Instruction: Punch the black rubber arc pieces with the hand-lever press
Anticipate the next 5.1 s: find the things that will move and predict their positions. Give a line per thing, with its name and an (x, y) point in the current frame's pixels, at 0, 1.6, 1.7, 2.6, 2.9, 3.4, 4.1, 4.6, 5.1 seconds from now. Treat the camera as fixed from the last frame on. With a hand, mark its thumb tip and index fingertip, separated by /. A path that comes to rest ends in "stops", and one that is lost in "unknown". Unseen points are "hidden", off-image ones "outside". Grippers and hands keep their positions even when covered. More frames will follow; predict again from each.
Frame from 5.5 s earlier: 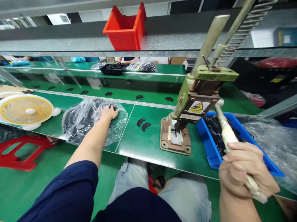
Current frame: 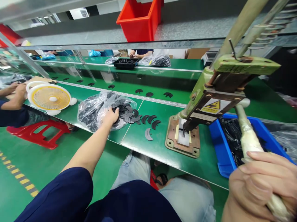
bunch of black rubber arc pieces: (123, 112) (142, 120) stops
black rubber arc piece: hidden (159, 143) (159, 143) (156, 147) (156, 149) (155, 159) (180, 129) stops
left hand: (119, 108)/(112, 108) (170, 218)/(170, 200) (169, 182)/(169, 175) (157, 162)/(158, 152) (160, 156)/(160, 144) (151, 158)/(159, 156) (184, 128)/(177, 132) (181, 129)/(175, 130) (180, 130)/(176, 130)
right hand: (256, 180)/(257, 185) (253, 182)/(251, 184) (253, 183)/(252, 186) (254, 184)/(254, 186) (255, 179)/(251, 185) (259, 179)/(249, 185) (260, 181)/(251, 186) (261, 180)/(249, 185) (263, 182)/(250, 186)

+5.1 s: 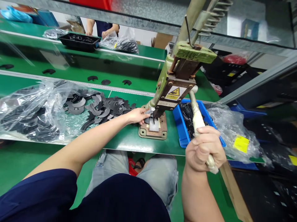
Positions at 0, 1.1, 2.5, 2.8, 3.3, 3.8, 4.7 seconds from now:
tape-wrapped press lever: (199, 123) (292, 86) stops
black rubber arc piece with clip: (154, 120) (156, 138) (159, 146) (178, 129) (197, 94) hidden hidden
black rubber arc piece: (148, 115) (142, 139) (148, 152) (174, 128) hidden hidden hidden
left hand: (151, 116)/(147, 117) (151, 137)/(142, 140) (151, 153)/(155, 150) (130, 142)/(132, 138) (127, 145)/(129, 145) (127, 146)/(127, 145) (127, 144)/(126, 143)
right hand: (204, 146)/(197, 150) (148, 138)/(150, 136) (161, 148)/(156, 143) (184, 128)/(182, 126) (197, 90)/(199, 93) (193, 115)/(195, 113) (206, 119)/(206, 118)

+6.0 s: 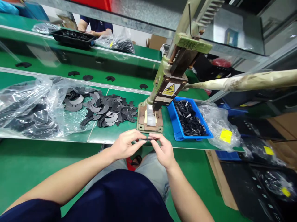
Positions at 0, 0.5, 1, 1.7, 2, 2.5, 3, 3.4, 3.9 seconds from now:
tape-wrapped press lever: (246, 81) (258, 80) (197, 113) (192, 115) stops
small black clip strip: (148, 139) (149, 114) (152, 114) stops
black rubber arc piece: hidden hidden hidden (130, 114) (133, 116) (145, 114) (149, 112) (151, 115) (152, 115)
left hand: (143, 142)/(146, 139) (147, 113)/(148, 113) (147, 116)/(150, 116) (125, 116)/(129, 109) (131, 118)/(133, 117) (148, 111)/(143, 113) (152, 113)/(150, 113) (152, 112)/(150, 113) (129, 103)/(135, 101)
right hand: (154, 140)/(151, 135) (245, 78)/(251, 46) (192, 128)/(194, 136) (195, 132)/(188, 137) (197, 134)/(189, 137) (197, 133)/(189, 137) (199, 134)/(190, 137) (197, 134)/(190, 137) (196, 133)/(190, 137)

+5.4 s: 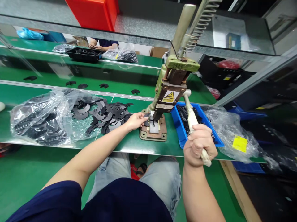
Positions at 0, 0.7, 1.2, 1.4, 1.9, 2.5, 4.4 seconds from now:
tape-wrapped press lever: (194, 123) (194, 123) (238, 110) (250, 88) stops
small black clip strip: (154, 121) (154, 121) (154, 121) (151, 122) (149, 136) (155, 138) hidden
black rubber arc piece: (154, 122) (154, 122) (153, 119) (151, 121) (152, 135) (157, 138) hidden
black rubber arc piece: (147, 117) (148, 121) (149, 121) (146, 123) (144, 134) (152, 138) hidden
left hand: (150, 118)/(145, 119) (152, 118)/(146, 119) (152, 118)/(147, 119) (151, 118)/(144, 121) (149, 130)/(144, 129) (156, 137)/(145, 137) (136, 141)/(137, 142)
right hand: (199, 143)/(192, 147) (200, 143)/(193, 146) (238, 110)/(234, 104) (197, 113)/(212, 102) (152, 137)/(151, 137) (157, 143)/(155, 140) (192, 118)/(195, 116)

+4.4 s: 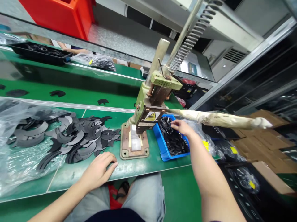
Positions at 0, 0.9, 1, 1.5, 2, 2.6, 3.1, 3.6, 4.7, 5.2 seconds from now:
tape-wrapped press lever: (216, 119) (216, 119) (216, 119) (216, 119) (216, 119) (216, 119) (215, 123) (174, 143) stops
small black clip strip: hidden (171, 133) (171, 132) (132, 171) (131, 173) (132, 159) (133, 134) stops
black rubber arc piece: hidden hidden hidden hidden hidden hidden hidden hidden (119, 121) (131, 131)
left hand: (115, 164)/(116, 164) (115, 163)/(113, 164) (115, 163)/(113, 164) (129, 181)/(132, 171) (126, 181)/(129, 176) (128, 169)/(126, 158) (131, 136)/(132, 136) (132, 137)/(134, 137) (120, 121)/(115, 124) (135, 133)/(130, 134)
right hand: (168, 128)/(170, 126) (173, 135)/(171, 134) (175, 134)/(172, 132) (135, 175)/(132, 171) (136, 175)/(133, 172) (142, 167)/(140, 160) (213, 117)/(199, 104) (173, 160)/(173, 163) (175, 163)/(171, 164) (174, 165)/(171, 164)

